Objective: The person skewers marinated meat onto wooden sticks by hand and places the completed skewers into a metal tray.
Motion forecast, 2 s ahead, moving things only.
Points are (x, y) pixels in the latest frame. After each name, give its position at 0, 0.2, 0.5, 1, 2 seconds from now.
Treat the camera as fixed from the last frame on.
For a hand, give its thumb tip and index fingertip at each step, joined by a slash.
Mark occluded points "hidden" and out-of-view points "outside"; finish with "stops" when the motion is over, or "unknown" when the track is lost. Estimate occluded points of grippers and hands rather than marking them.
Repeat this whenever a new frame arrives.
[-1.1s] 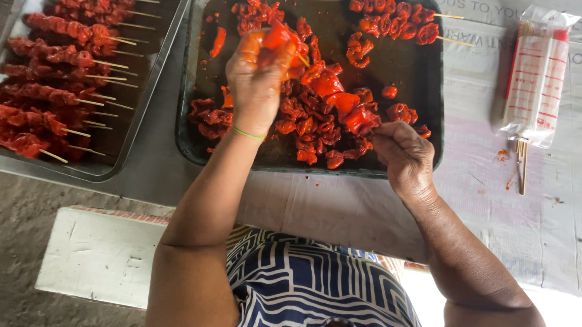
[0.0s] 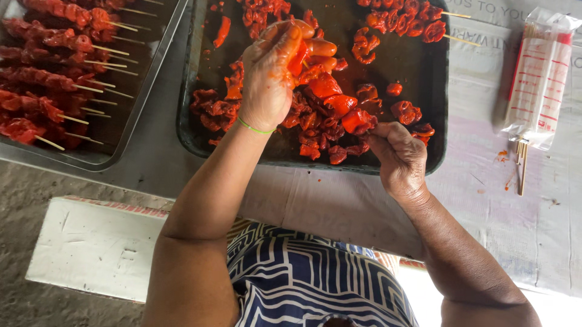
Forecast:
wooden skewer with red marinated meat: (338, 103) (341, 102) (342, 100) (338, 95) (132, 17)
red marinated meat piece: (297, 56) (300, 60) (310, 63) (307, 60) hidden
left hand: (289, 29)/(309, 31) (287, 31)/(310, 32) (295, 36)/(319, 32) (293, 43)/(309, 35) (302, 87)/(297, 68)
right hand: (373, 139)/(369, 134) (374, 138)/(370, 132) (375, 139)/(370, 134) (373, 136)/(368, 129) (201, 30)/(189, 32)

